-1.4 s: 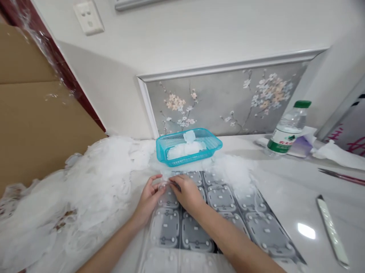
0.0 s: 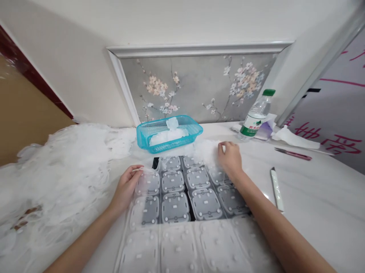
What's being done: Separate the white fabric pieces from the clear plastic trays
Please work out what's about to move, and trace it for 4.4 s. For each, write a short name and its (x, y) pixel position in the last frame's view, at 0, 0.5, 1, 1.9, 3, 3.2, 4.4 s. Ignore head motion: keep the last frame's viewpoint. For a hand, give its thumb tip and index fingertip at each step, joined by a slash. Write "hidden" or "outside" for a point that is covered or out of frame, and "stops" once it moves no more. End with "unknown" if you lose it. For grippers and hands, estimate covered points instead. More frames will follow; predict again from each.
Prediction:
translucent molded plastic tray sheet: (185, 216) (191, 221) (187, 218) (190, 222) (186, 217) (189, 213) (194, 198)
white translucent square piece: (148, 183) (143, 187) (146, 181) (211, 151) hidden hidden hidden
white translucent square piece: (145, 210) (145, 210) (145, 210) (145, 210) (145, 210) (154, 198) (147, 184)
left hand: (144, 170)/(143, 168) (139, 179)/(146, 184) (146, 194)/(151, 169) (147, 176)/(153, 180) (144, 172)/(150, 170) (146, 209)/(156, 192) (151, 189)/(153, 172)
right hand: (220, 146)/(217, 148) (143, 203)/(141, 190) (151, 191)/(148, 192) (215, 142)/(217, 148) (193, 145)/(192, 146) (198, 141)/(196, 142) (154, 185)/(151, 187)

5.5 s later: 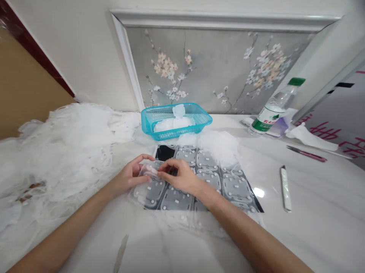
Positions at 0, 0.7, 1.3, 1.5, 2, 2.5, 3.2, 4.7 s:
translucent molded plastic tray sheet: (197, 188) (192, 189) (193, 191) (193, 191) (194, 190) (188, 188) (193, 192) (194, 192)
white craft knife: (285, 188) (285, 188) (285, 188) (276, 180) (236, 145) (192, 163) (175, 167) (164, 181)
white translucent square piece: (151, 169) (158, 168) (158, 164) (157, 166) (158, 165) (157, 164) (155, 167) (154, 168)
left hand: (154, 178)/(152, 161) (154, 176)/(156, 169) (154, 178)/(159, 169) (155, 180)/(161, 175) (156, 180)/(162, 170) (157, 179)/(162, 166) (156, 179)/(161, 163) (156, 179)/(161, 162)
right hand: (159, 173)/(158, 174) (192, 156)/(195, 159) (272, 169)/(283, 183) unknown

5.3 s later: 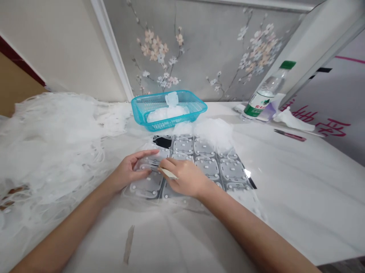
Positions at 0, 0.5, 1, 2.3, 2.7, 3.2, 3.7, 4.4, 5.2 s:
translucent molded plastic tray sheet: (194, 178) (192, 177) (194, 177) (194, 181) (194, 177) (194, 177) (207, 169) (208, 170) (200, 177)
white craft knife: (167, 173) (256, 135) hidden (256, 143) stops
white translucent square piece: (154, 158) (156, 159) (158, 161) (190, 135) (247, 128) hidden hidden hidden hidden
white translucent square piece: (147, 184) (147, 184) (147, 184) (147, 184) (151, 184) (154, 171) (160, 159) (161, 167) (286, 125)
left hand: (154, 170)/(158, 152) (156, 168)/(155, 147) (154, 159)/(155, 153) (161, 173)/(161, 152) (151, 178)/(160, 157) (151, 158)/(150, 152) (159, 167)/(157, 152) (156, 176)/(160, 162) (161, 204)/(167, 198)
right hand: (164, 171)/(163, 170) (237, 125)/(233, 120) unknown

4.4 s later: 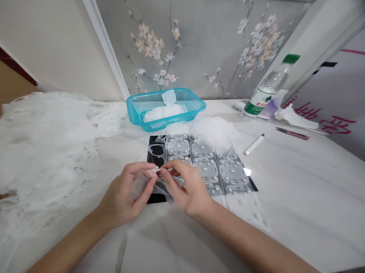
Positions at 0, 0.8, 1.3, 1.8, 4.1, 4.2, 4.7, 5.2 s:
translucent molded plastic tray sheet: (205, 174) (197, 181) (197, 180) (199, 183) (199, 185) (200, 185) (199, 182) (200, 176)
white translucent square piece: (151, 174) (289, 124) (228, 137) hidden hidden hidden hidden hidden
white translucent square piece: hidden hidden hidden hidden (164, 199) (165, 199) (168, 186) (162, 186)
left hand: (149, 181)/(152, 166) (154, 211)/(162, 205) (154, 172)/(146, 175) (141, 184)/(148, 177) (165, 182)/(167, 166) (166, 184)/(165, 161) (162, 180)/(155, 154) (161, 169)/(158, 165)
right hand: (163, 173)/(161, 175) (281, 125)/(273, 126) (223, 136)/(220, 132) (176, 177)/(177, 168) unknown

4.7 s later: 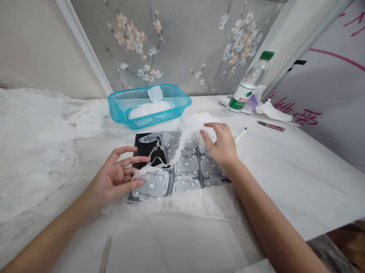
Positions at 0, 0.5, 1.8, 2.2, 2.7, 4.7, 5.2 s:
translucent molded plastic tray sheet: (184, 178) (185, 172) (186, 164) (188, 175) (184, 178) (187, 188) (183, 188)
white translucent square piece: (152, 184) (146, 185) (143, 176) (187, 145) (225, 131) hidden hidden
left hand: (145, 179)/(138, 153) (144, 168)/(143, 165) (150, 179)/(145, 166) (150, 192)/(150, 188) (138, 195)/(144, 199) (159, 192)/(152, 203) (152, 187)/(141, 199)
right hand: (201, 133)/(202, 128) (154, 178)/(148, 163) (155, 177)/(153, 181) (200, 130)/(198, 135) (224, 129)/(221, 130) (249, 118)/(242, 122) (207, 130)/(207, 133)

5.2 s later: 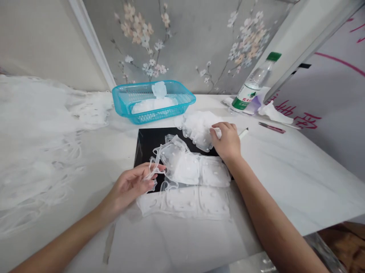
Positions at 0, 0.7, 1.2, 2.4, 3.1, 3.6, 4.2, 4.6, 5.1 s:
translucent molded plastic tray sheet: (185, 182) (179, 184) (179, 191) (181, 185) (178, 184) (189, 183) (183, 191) (183, 188) (184, 196)
white translucent square piece: (180, 163) (168, 156) (156, 159) hidden hidden hidden hidden hidden hidden
white translucent square piece: hidden hidden hidden (178, 167) (174, 158) (178, 164) (165, 179) (178, 151) hidden
left hand: (155, 180)/(144, 191) (143, 160)/(123, 141) (151, 167)/(153, 172) (152, 180)/(148, 187) (136, 157)/(132, 157) (165, 198)/(168, 165) (162, 174)/(163, 178) (164, 179)/(166, 179) (165, 183)/(162, 186)
right hand: (210, 128)/(210, 131) (178, 142)/(184, 145) (159, 171)/(160, 163) unknown

